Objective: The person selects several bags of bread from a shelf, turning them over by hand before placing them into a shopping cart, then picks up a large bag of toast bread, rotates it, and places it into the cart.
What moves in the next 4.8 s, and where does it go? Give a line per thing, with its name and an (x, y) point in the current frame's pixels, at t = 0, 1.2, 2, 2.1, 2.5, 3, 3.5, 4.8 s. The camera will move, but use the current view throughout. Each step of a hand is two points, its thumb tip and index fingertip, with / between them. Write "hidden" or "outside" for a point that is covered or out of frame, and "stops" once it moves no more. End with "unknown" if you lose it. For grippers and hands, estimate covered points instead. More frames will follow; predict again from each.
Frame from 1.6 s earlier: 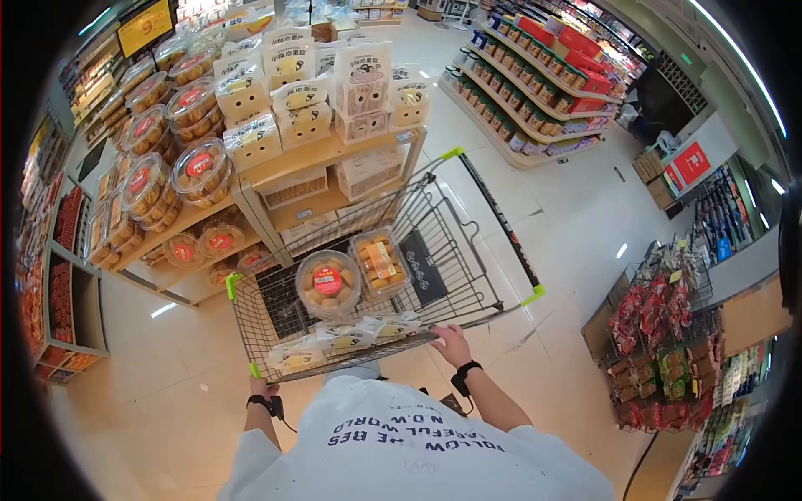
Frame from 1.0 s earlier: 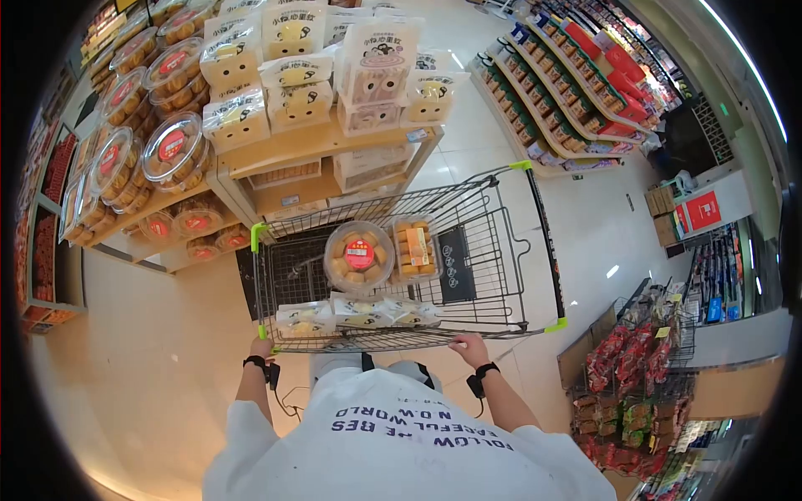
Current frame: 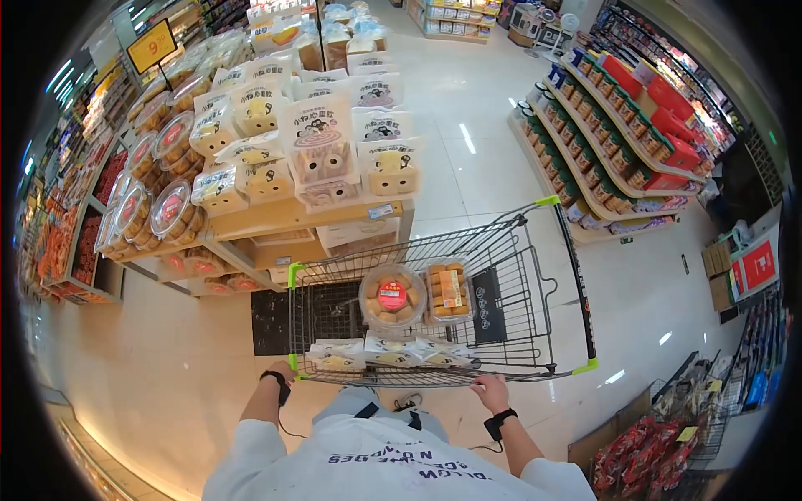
wire shopping cart with green corners: (429, 304) (449, 285) stops
white and purple bag of toast bread: (318, 143) (305, 129) (434, 251) (446, 256) (453, 270) (442, 262) (461, 255) (439, 266)
left hand: (292, 369)/(290, 373) (265, 146)/(272, 149) (407, 279)/(409, 266) (416, 286)/(417, 271) (424, 284)/(424, 268) (418, 297)/(410, 275) (444, 301)/(432, 274) (415, 304)/(418, 293)
right hand: (471, 387)/(476, 383) (334, 118)/(341, 112) (486, 254)/(474, 236) (499, 266)/(487, 244) (523, 302)/(512, 275) (518, 333)/(513, 291) (523, 285)/(506, 263) (499, 286)/(487, 292)

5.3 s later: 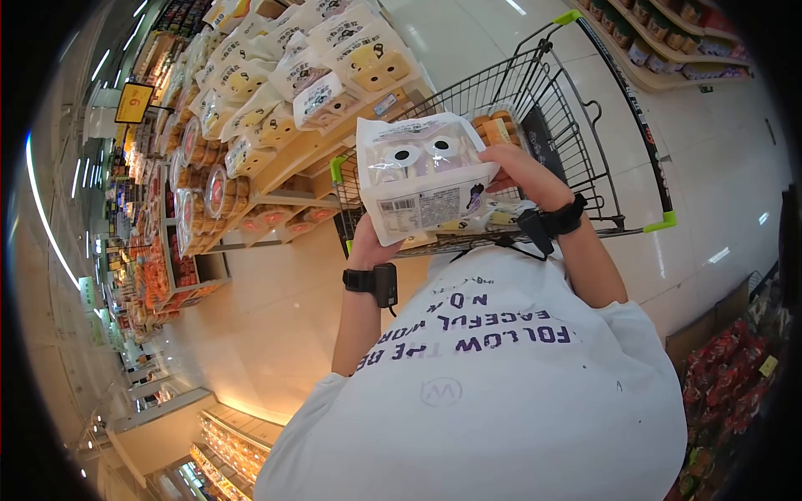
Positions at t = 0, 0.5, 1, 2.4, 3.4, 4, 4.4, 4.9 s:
white and purple bag of toast bread: (421, 173) (397, 150) (393, 164) (421, 156) (410, 159) (408, 195) (393, 205) (347, 193)
left hand: (382, 200)/(398, 193) (362, 187)/(380, 188) (373, 193)/(381, 204) (372, 187)/(392, 189) (395, 212)/(384, 188) (375, 218)/(340, 182) (378, 239)/(351, 205) (335, 204)/(329, 180)
right hand: (484, 151)/(474, 161) (459, 169)/(454, 145) (420, 187)/(417, 155) (468, 129)/(462, 115) (475, 138)/(455, 150) (440, 184)/(431, 157) (428, 197)/(420, 172) (371, 185)/(366, 178)

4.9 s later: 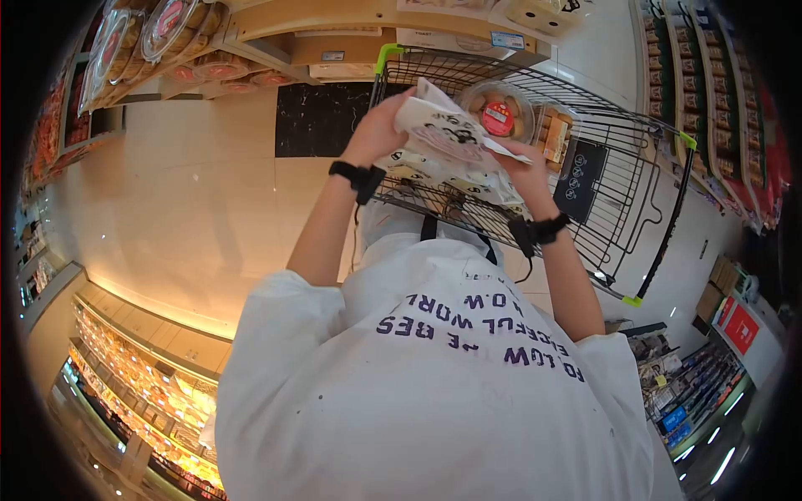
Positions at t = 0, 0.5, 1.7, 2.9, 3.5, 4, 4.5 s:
white and purple bag of toast bread: (451, 138) (417, 145) (430, 124) (420, 129) (420, 129) (420, 129) hidden
white and purple bag of toast bread: outside outside outside outside outside outside (441, 92)
left hand: (408, 130)/(416, 92) (386, 141)/(389, 133) (401, 98)/(407, 91) (415, 36)/(403, 39) outside outside (355, 67)/(358, 65)
right hand: (495, 154)/(490, 139) (457, 155)/(451, 143) (466, 135)/(462, 134) (496, 64)/(491, 59) outside (495, 4)/outside (537, 67)/(540, 65)

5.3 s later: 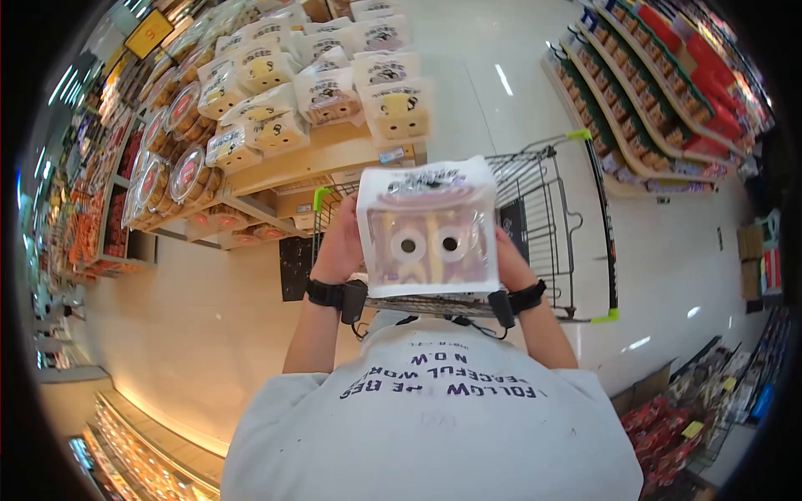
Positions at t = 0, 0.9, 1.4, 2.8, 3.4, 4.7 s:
white and purple bag of toast bread: (429, 230) (504, 247) (475, 265) (473, 268) (482, 243) (442, 249)
left hand: (366, 209)/(370, 192) (455, 308)/(444, 255) (446, 292)/(437, 258) (415, 262)/(441, 264) (450, 277)/(471, 268) (417, 286)/(412, 255)
right hand: (473, 233)/(463, 222) (547, 305)/(552, 271) (530, 305)/(534, 253) (566, 279)/(536, 261) (526, 337)/(547, 266) (540, 280)/(539, 237)

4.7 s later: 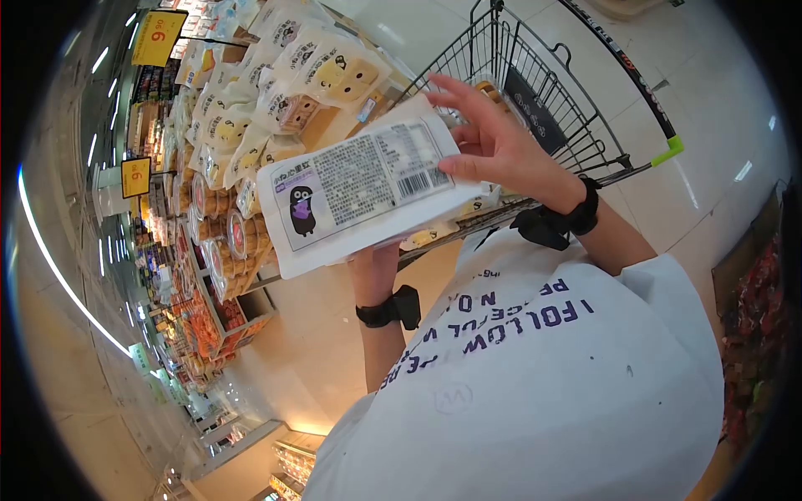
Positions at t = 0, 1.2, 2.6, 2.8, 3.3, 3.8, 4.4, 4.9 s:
white and purple bag of toast bread: (370, 185) (388, 218) (341, 211) (375, 188) (390, 192) (400, 193) (355, 159) (378, 160)
left hand: (366, 233)/(361, 203) (319, 249)/(330, 228) (253, 271)/(253, 236) (273, 253)/(275, 217) (295, 252)/(289, 219) (306, 240)/(299, 213) (290, 212)/(268, 190) (338, 218)/(329, 204)
right hand: (445, 162)/(428, 110) (426, 156)/(408, 155) (263, 209)/(280, 222) (295, 164)/(300, 147) (295, 178)/(303, 169) (317, 181)/(319, 165) (304, 175)/(290, 155) (328, 166)/(325, 166)

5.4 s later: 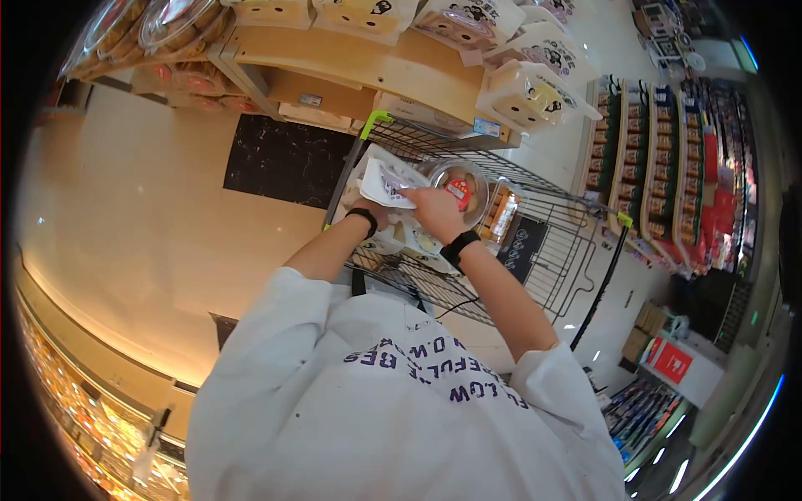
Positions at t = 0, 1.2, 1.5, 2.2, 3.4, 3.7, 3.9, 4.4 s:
wire shopping cart with green corners: (474, 219) (474, 219) (474, 219) (467, 224) (482, 227) (491, 218) (503, 210) (528, 199)
white and purple bag of toast bread: hidden (379, 215) (382, 202) (361, 207) stops
left hand: (389, 220)/(389, 203) (376, 232)/(367, 232) (388, 225)/(379, 219) (338, 209)/(333, 191) (387, 288)/(369, 276) (404, 288)/(377, 278) (435, 300)/(409, 296) (495, 307)/(471, 314)
right hand: (415, 203)/(402, 195) (391, 190)/(382, 180) (401, 208)/(397, 192) (429, 296)/(424, 291) (589, 319)/(599, 314) (605, 299)/(611, 296) (619, 277)/(625, 272) (645, 227)/(654, 221)

